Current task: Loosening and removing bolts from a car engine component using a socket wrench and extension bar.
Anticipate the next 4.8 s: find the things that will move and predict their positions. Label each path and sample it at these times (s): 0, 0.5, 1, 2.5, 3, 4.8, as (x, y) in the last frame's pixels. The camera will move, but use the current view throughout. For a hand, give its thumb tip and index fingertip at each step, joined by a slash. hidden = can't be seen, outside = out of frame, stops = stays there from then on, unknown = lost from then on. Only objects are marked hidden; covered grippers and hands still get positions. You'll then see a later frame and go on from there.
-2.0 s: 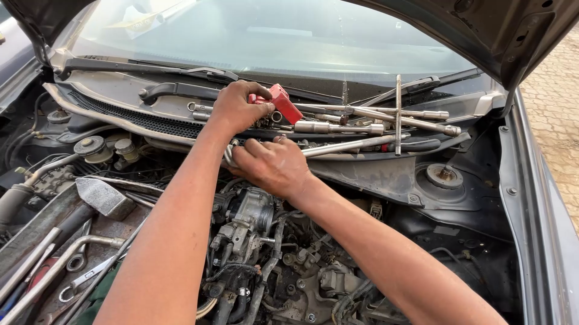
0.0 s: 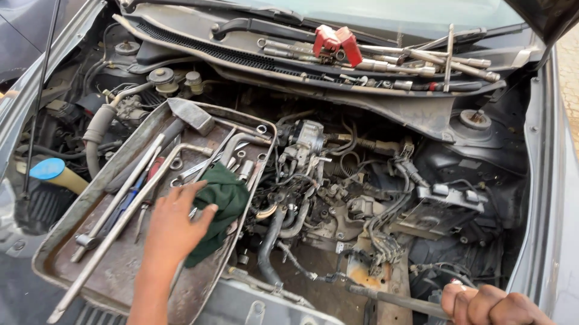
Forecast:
long L-shaped socket wrench: (421, 305) outside (375, 323) (368, 320) (365, 318) (535, 251)
green cloth: (220, 203) (186, 178) (185, 226) (211, 235) stops
sliding T-handle bar: (120, 194) (120, 194) (120, 194) (124, 205) (116, 208) (151, 236)
left hand: (213, 208)/(206, 184) (152, 179)/(152, 170) (168, 216)/(177, 204) (121, 185)/(124, 174) (132, 208)/(124, 192) (404, 256)/(393, 264)
right hand: (475, 297)/(487, 306) outside outside (437, 315)/outside (429, 312)/outside outside

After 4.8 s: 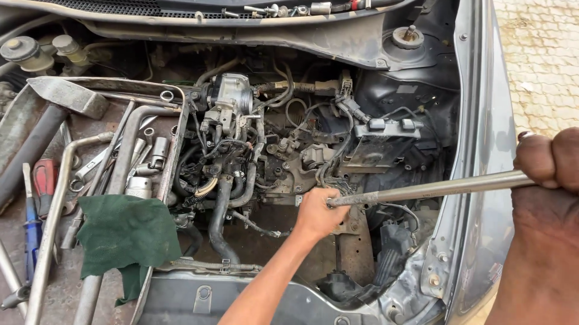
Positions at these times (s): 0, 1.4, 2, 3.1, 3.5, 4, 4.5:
long L-shaped socket wrench: (443, 188) (426, 178) (426, 186) (400, 213) (391, 216) (391, 216) (395, 214)
left hand: (345, 204)/(334, 216) (384, 216)/(377, 207) (386, 223)/(379, 216) (375, 229)/(369, 218) (328, 195)/(324, 190) (177, 132)/(174, 132) (235, 106)/(233, 113)
right hand: (534, 208)/outside (437, 143)/(437, 175) (425, 157)/(418, 169) (396, 152)/(415, 187) (396, 150)/(410, 185) (407, 149)/(430, 191) (399, 147)/(419, 188)

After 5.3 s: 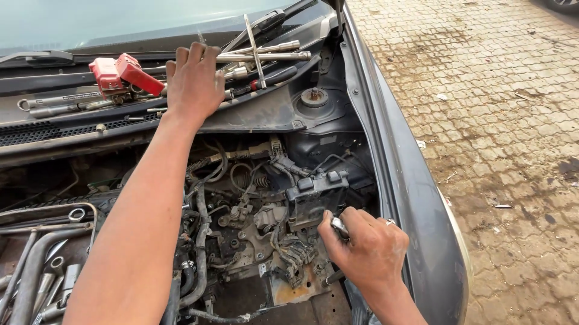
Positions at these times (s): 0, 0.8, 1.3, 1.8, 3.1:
long L-shaped socket wrench: (340, 229) (340, 229) (335, 232) (342, 254) (351, 278)
chrome extension bar with socket: (244, 57) (196, 56) (161, 65) (175, 152) (293, 196)
left hand: (220, 73)/(217, 50) (153, 57)/(166, 41) (115, 60)/(103, 51) (153, 160)/(133, 193) (258, 177)/(243, 184)
right hand: (330, 212)/(355, 242) (329, 212)/(354, 243) (324, 214)/(351, 247) (326, 215)/(360, 248) (333, 216)/(356, 228)

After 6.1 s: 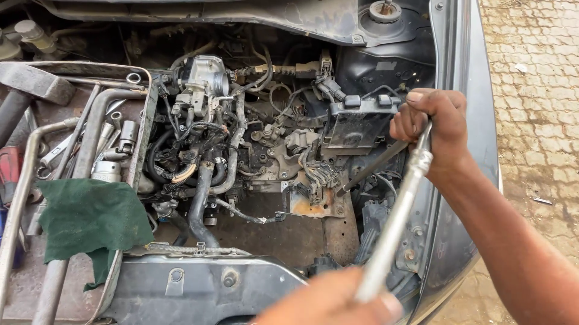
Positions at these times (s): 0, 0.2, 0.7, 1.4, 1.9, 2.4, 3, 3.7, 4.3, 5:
long L-shaped socket wrench: (389, 155) (386, 147) (384, 139) (380, 143) (362, 121) (368, 112) (375, 143) (355, 157) (354, 141) (362, 130)
chrome extension bar with socket: (391, 230) (340, 201) (315, 143) (300, 110) (282, 54) (291, 49) (304, 76) (286, 97) (313, 164) (413, 200)
left hand: (364, 277)/(335, 298) (329, 235)/(300, 239) (310, 157)/(260, 169) (285, 117)/(244, 117) (277, 55)/(237, 60) (284, 50)/(245, 57) (299, 82)/(247, 78) (295, 105)/(234, 110) (303, 183)/(268, 208) (479, 240)/(480, 253)
right hand: (409, 104)/(422, 134) (411, 95)/(413, 127) (409, 74)/(412, 105) (390, 89)/(401, 117) (356, 34)/(368, 63) (356, 35)/(366, 53) (376, 63)/(392, 107) (329, 93)/(366, 120) (357, 106)/(381, 124) (368, 89)/(381, 116)

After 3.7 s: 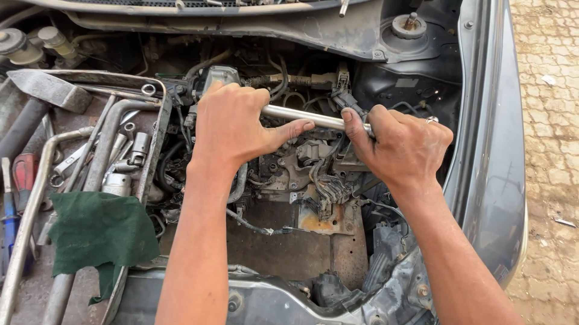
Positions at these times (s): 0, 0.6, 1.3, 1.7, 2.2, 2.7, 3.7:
long L-shaped socket wrench: (373, 181) (374, 167) (382, 154) (398, 159) (407, 152) (408, 152) (402, 154)
chrome extension bar with socket: (303, 116) (329, 190) (432, 226) (406, 219) (358, 206) (328, 143) (319, 99)
left hand: (313, 125)/(250, 127) (317, 210)/(280, 234) (504, 277)/(504, 291) unknown
right hand: (348, 113)/(386, 143) (379, 131)/(404, 150) (391, 112)/(403, 140) (398, 108)/(426, 135) (406, 84)/(422, 126) (409, 64)/(416, 112) (395, 79)/(423, 112)

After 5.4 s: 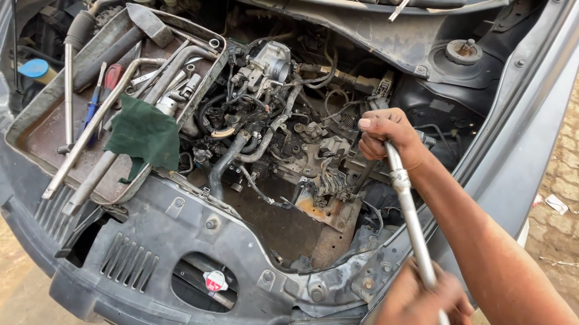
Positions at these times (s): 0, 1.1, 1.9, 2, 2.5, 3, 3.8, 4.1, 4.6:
long L-shaped socket wrench: (373, 162) (384, 162) (409, 93) (404, 90) (399, 117) (416, 116) (413, 122) (415, 116) (407, 116)
chrome extension bar with socket: (418, 244) (442, 254) (311, 155) (313, 148) (325, 92) outside outside outside outside
left hand: (454, 293)/(451, 287) (456, 272)/(458, 274) (331, 150)/(320, 167) (330, 145)/(320, 162) (331, 96)/(336, 93) outside outside outside outside
right hand: (360, 124)/(387, 137) (381, 111)/(397, 129) (463, 2)/(467, 54) (450, 7)/(461, 56) (408, 68)/(421, 102) (397, 83)/(415, 114) (388, 89)/(420, 111) (396, 78)/(412, 114) (403, 72)/(420, 106)

